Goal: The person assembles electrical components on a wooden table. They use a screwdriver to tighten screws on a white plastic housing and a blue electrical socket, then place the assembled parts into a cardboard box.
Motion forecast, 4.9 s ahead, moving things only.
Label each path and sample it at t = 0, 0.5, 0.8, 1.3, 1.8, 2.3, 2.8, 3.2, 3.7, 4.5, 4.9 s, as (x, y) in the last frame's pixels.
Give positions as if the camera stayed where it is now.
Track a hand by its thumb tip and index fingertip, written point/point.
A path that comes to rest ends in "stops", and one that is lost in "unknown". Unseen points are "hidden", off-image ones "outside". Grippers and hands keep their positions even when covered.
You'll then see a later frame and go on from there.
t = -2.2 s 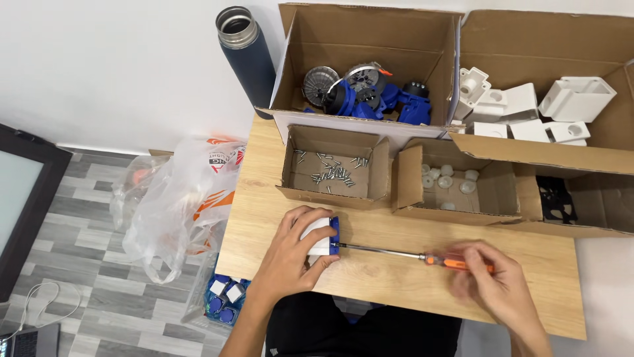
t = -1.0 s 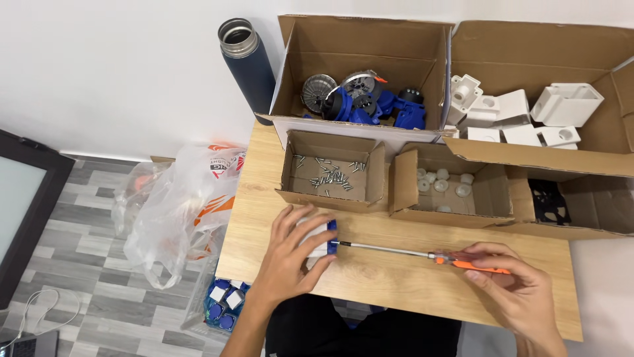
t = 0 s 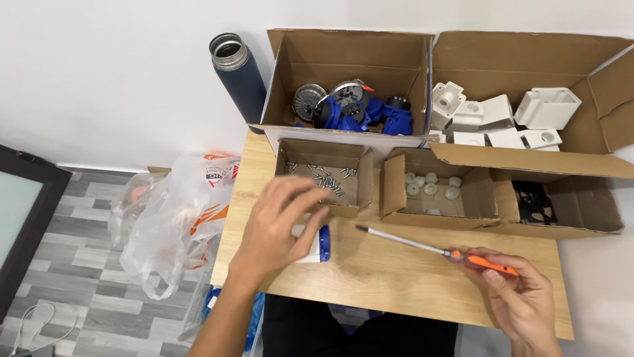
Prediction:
orange-handled screwdriver: (451, 254) (434, 256) (433, 261) (425, 264) (423, 267) (422, 267) (419, 268) (421, 262) (422, 266) (421, 263) (423, 260)
left hand: (325, 210)/(326, 193) (324, 256)/(312, 221) (327, 259)/(314, 240) (329, 258)/(329, 239) (328, 259)/(332, 242) stops
right hand: (486, 276)/(485, 262) (475, 267)/(465, 257) (476, 268)/(467, 260) (466, 268)/(459, 262) (463, 262)/(447, 260) (452, 280)/(447, 261) (449, 261)/(433, 262) (446, 277)/(446, 264) (450, 266)/(440, 261) (448, 271)/(438, 255) (458, 271)/(449, 247)

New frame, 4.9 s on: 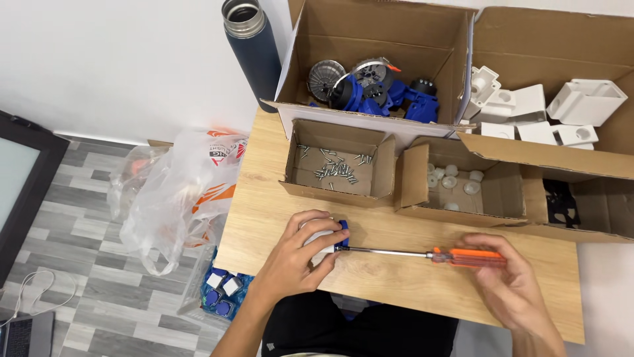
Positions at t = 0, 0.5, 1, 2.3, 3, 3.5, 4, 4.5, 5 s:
orange-handled screwdriver: (436, 255) (436, 257) (434, 261) (437, 257) (438, 255) (440, 259) (436, 270) (446, 260) (472, 263)
left hand: (336, 249)/(347, 234) (337, 249)/(347, 233) (337, 249)/(347, 233) (335, 249)/(346, 233) (335, 250)/(344, 234) (336, 250)/(343, 235) (337, 252)/(343, 235) (339, 251)/(342, 246) (345, 244)/(346, 240)
right hand: (473, 270)/(464, 243) (464, 275)/(469, 266) (464, 262)/(452, 260) (475, 258)/(460, 246) (472, 271)/(470, 250) (469, 279)/(474, 276) (467, 263)/(449, 276) (475, 283)/(482, 277) (501, 287)/(516, 280)

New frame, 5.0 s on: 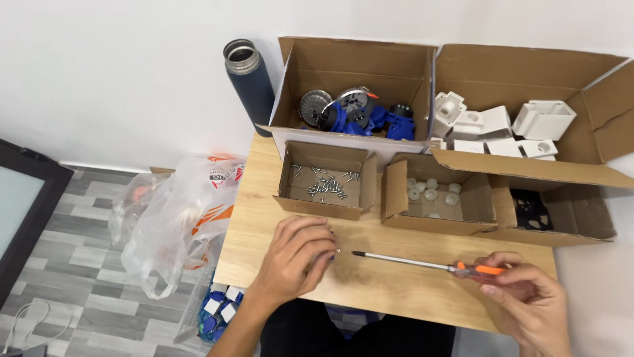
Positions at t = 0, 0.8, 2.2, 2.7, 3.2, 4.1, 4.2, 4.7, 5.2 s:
orange-handled screwdriver: (456, 269) (465, 254) hidden hidden (420, 229) (405, 125) (418, 142) (440, 195) (442, 247)
white housing with blue socket: (315, 243) (317, 234) stops
left hand: (333, 250)/(333, 245) (326, 170)/(333, 152) (279, 205)/(266, 186) (269, 192)/(271, 187) (284, 164)/(295, 166) (282, 155)/(282, 134) (293, 156)/(287, 125) (327, 172)/(331, 161) (334, 239)/(327, 210)
right hand: (483, 290)/(496, 282) (491, 274)/(496, 262) (595, 245)/(570, 258) unknown

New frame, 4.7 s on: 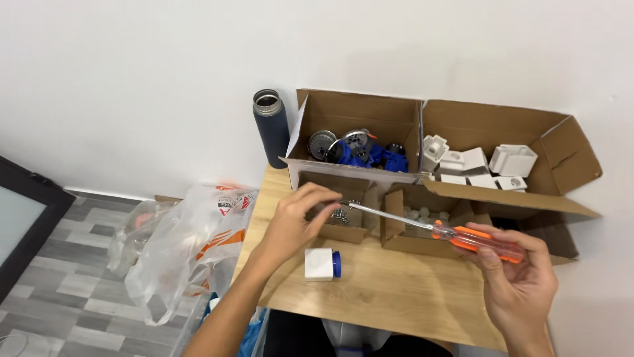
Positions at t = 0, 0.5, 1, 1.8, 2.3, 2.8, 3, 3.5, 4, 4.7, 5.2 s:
orange-handled screwdriver: (437, 229) (440, 280) (436, 292) (441, 299) (442, 305) (439, 295) (437, 295) (434, 293) (430, 302) (431, 303) (435, 291)
white housing with blue socket: (322, 264) (329, 261) (336, 272) (342, 288) stops
left hand: (338, 206)/(342, 197) (342, 269)/(336, 241) (356, 280)/(346, 255) (362, 294)/(351, 271) (363, 297)/(352, 271) (362, 296)/(352, 274) (361, 296)/(352, 274) (364, 295)/(355, 268) (363, 295)/(356, 270) (367, 301)/(355, 272) (367, 301)/(355, 271)
right hand: (484, 249)/(494, 238) (487, 291)/(484, 282) (481, 296)/(479, 290) (483, 298)/(477, 296) (475, 286)/(472, 325) (466, 284)/(475, 308) (463, 292)/(466, 303) (461, 300)/(455, 289) (452, 291)/(481, 330) (458, 312)/(453, 303) (456, 307)/(455, 289)

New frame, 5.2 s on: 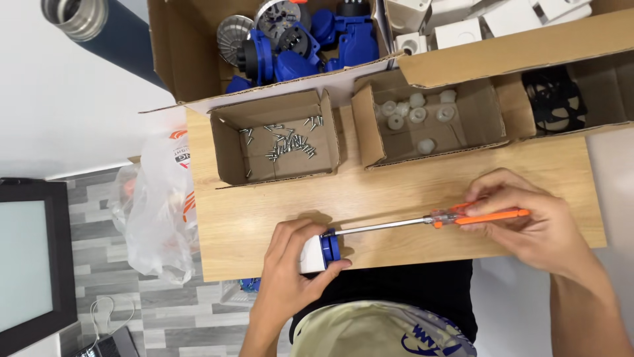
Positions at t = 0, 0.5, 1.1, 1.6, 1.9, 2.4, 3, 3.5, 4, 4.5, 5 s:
white housing with blue socket: (318, 252) (316, 257) (317, 260) (318, 260) (316, 260) (315, 265) stops
right hand: (467, 233)/(464, 214) (468, 231)/(457, 206) (467, 215)/(459, 220) (467, 224)/(475, 222) (469, 205)/(462, 218) (471, 231)/(471, 219) (468, 220)/(456, 206) (466, 226)/(457, 190) (468, 227)/(460, 208) (471, 203)/(455, 187) (471, 227)/(471, 210)

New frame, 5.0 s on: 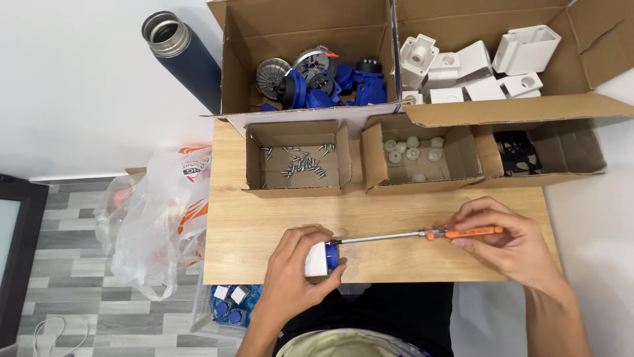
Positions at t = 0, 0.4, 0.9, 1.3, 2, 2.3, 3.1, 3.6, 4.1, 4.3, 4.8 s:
orange-handled screwdriver: (427, 233) (427, 235) (429, 233) (428, 234) (428, 231) (429, 238) (444, 229) (437, 219) (415, 226) (409, 226) (400, 227)
left hand: (343, 262)/(332, 239) (343, 263)/(331, 237) (343, 263)/(331, 238) (344, 263)/(331, 238) (343, 263)/(330, 238) (343, 263)/(332, 239) (328, 240)/(334, 241) (308, 206)/(308, 209) (298, 226)/(294, 212) (312, 269)/(296, 235) (327, 278)/(314, 238)
right hand: (454, 246)/(454, 230) (459, 220)/(445, 227) (460, 244)/(462, 241) (464, 219)/(447, 227) (469, 227)/(454, 211) (461, 228)/(451, 232) (482, 234)/(483, 223) (471, 227)/(468, 215) (441, 241)/(443, 229) (432, 242)/(433, 231) (340, 278)/(334, 233)

